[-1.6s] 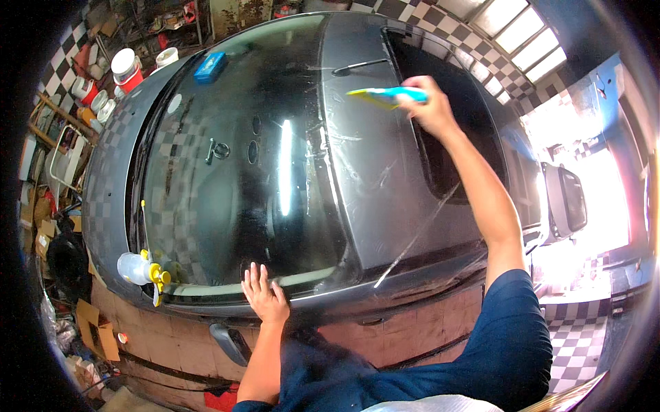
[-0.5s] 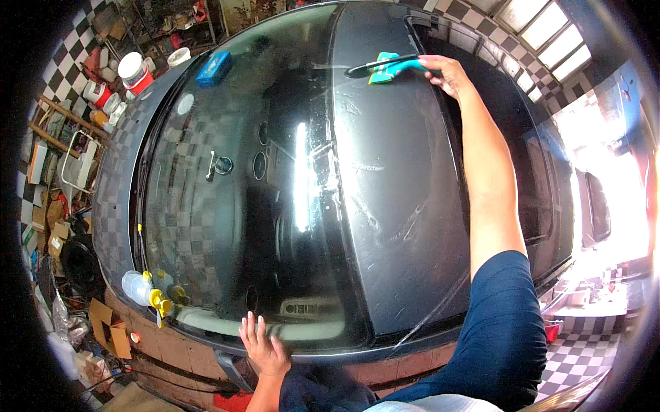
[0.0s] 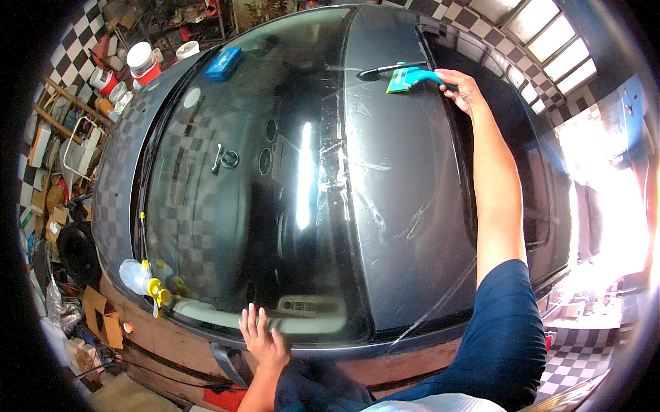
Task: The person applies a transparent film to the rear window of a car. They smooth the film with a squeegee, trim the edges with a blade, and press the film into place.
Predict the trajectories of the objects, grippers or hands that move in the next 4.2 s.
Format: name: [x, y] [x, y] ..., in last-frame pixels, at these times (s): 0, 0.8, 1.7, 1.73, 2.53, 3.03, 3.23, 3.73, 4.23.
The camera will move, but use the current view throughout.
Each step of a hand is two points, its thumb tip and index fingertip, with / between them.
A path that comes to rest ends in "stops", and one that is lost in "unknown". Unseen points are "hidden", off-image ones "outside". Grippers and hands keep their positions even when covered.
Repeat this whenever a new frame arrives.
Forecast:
teal squeegee with yellow blade: [410, 77] [395, 86] [364, 94] [364, 93] [401, 117] [395, 97] [441, 129] [387, 255] [441, 249]
left hand: [272, 330]/[262, 310] [276, 324]/[264, 304] [276, 321]/[265, 302] [277, 321]/[265, 302] [276, 319]/[265, 300] [276, 320]/[265, 302] [279, 317]/[267, 299] [279, 311]/[267, 294] [273, 310]/[261, 294]
right hand: [437, 73]/[434, 69] [416, 80]/[417, 79] [385, 95]/[385, 88] [388, 94]/[387, 87] [427, 116]/[422, 110] [423, 107]/[418, 93] [455, 136]/[454, 117] [407, 265]/[404, 248] [460, 270]/[464, 242]

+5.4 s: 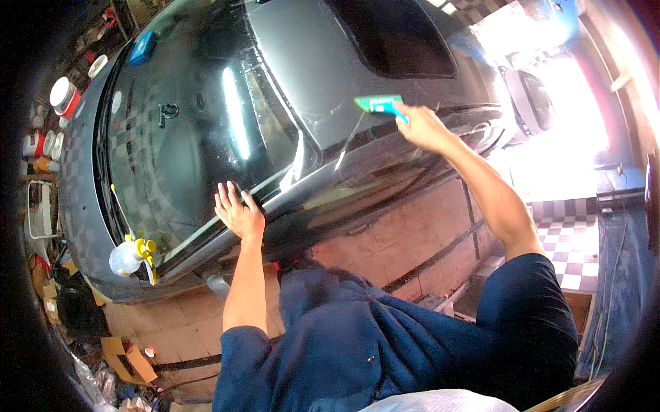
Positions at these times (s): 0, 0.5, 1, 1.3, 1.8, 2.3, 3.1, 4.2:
teal squeegee with yellow blade: [384, 105] [345, 63] [359, 95] [335, 125] [388, 114] [431, 67] [444, 117] [371, 123]
right hand: [399, 116]/[394, 103] [359, 76]/[358, 65] [375, 104]/[369, 87] [351, 145]/[345, 124] [403, 129]/[399, 111] [441, 77]/[441, 64] [458, 124]/[453, 110] [383, 138]/[379, 117]

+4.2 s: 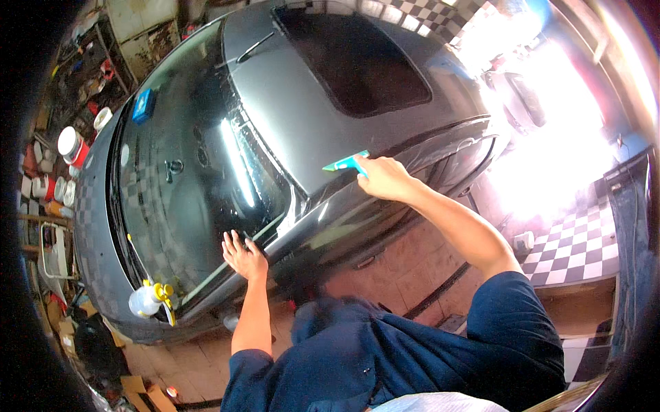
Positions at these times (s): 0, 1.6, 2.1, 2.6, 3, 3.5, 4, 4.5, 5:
teal squeegee with yellow blade: [350, 163] [361, 122] [408, 108] [370, 105] [329, 107] [258, 176] [296, 85] [322, 43] [232, 101]
right hand: [362, 175]/[358, 156] [363, 129]/[365, 126] [408, 115]/[408, 108] [364, 118]/[363, 109] [334, 112]/[335, 109] [274, 153]/[273, 152] [303, 87]/[306, 84] [319, 49]/[324, 45] [243, 95]/[245, 97]

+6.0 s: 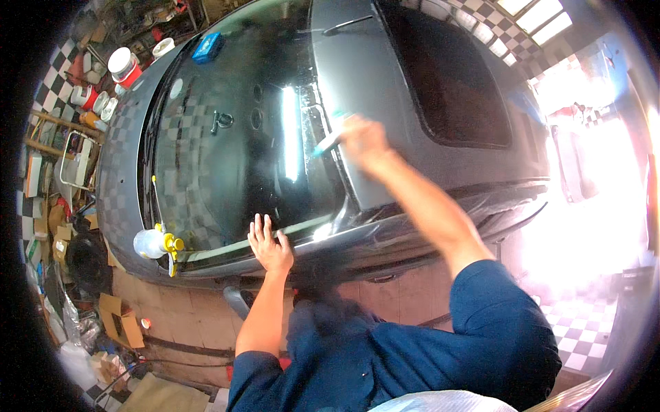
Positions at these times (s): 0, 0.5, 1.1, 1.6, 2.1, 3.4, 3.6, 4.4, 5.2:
teal squeegee with yellow blade: [330, 138] [375, 132] [406, 176] [441, 158] [413, 194] [441, 131] [406, 87] [295, 142] [436, 106]
right hand: [345, 132]/[341, 130] [382, 136]/[379, 133] [413, 181]/[412, 177] [430, 163]/[432, 153] [415, 194]/[409, 183] [437, 133]/[438, 121] [411, 94]/[410, 84] [313, 120]/[313, 118] [441, 103]/[435, 97]

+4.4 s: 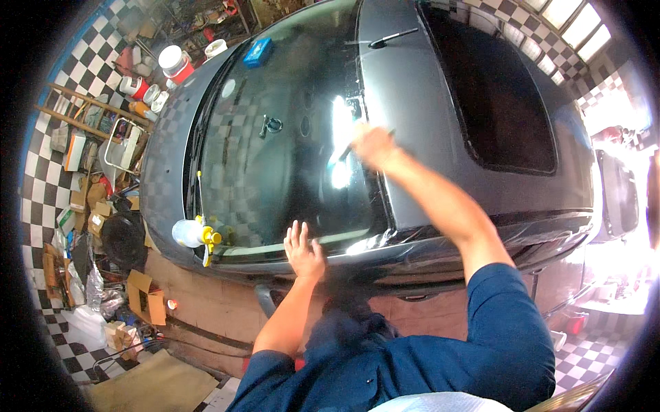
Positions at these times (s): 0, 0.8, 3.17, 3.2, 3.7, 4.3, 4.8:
teal squeegee with yellow blade: [341, 152] [485, 127] [508, 134] stops
right hand: [361, 132]/[361, 131] [490, 124]/[484, 117] [412, 346]/[412, 346] [412, 346]/[411, 346] [408, 346]/[407, 347] [409, 349]/[408, 351] [407, 356]/[406, 358]

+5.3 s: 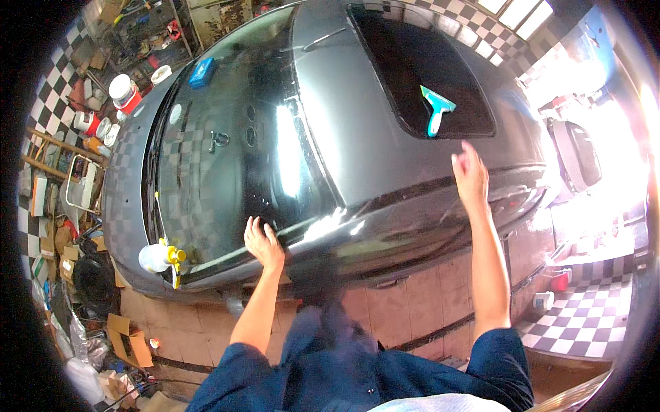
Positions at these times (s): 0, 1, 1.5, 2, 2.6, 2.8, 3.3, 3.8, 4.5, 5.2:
teal squeegee with yellow blade: [437, 107] [356, 33] [364, 34] [369, 29] [337, 41] [339, 38] [335, 43] [337, 43] [382, 40] [402, 61]
left hand: [266, 225]/[257, 218] [266, 242]/[257, 228] [267, 241]/[258, 228] unknown
right hand: [459, 162]/[464, 148] [361, 26]/[363, 28] [373, 26]/[376, 22] [391, 25]/[392, 22] [355, 27]/[354, 27] [360, 25]/[359, 26] [355, 28]/[354, 30] [355, 30]/[354, 32] [405, 32]/[402, 34] [434, 90]/[438, 82]

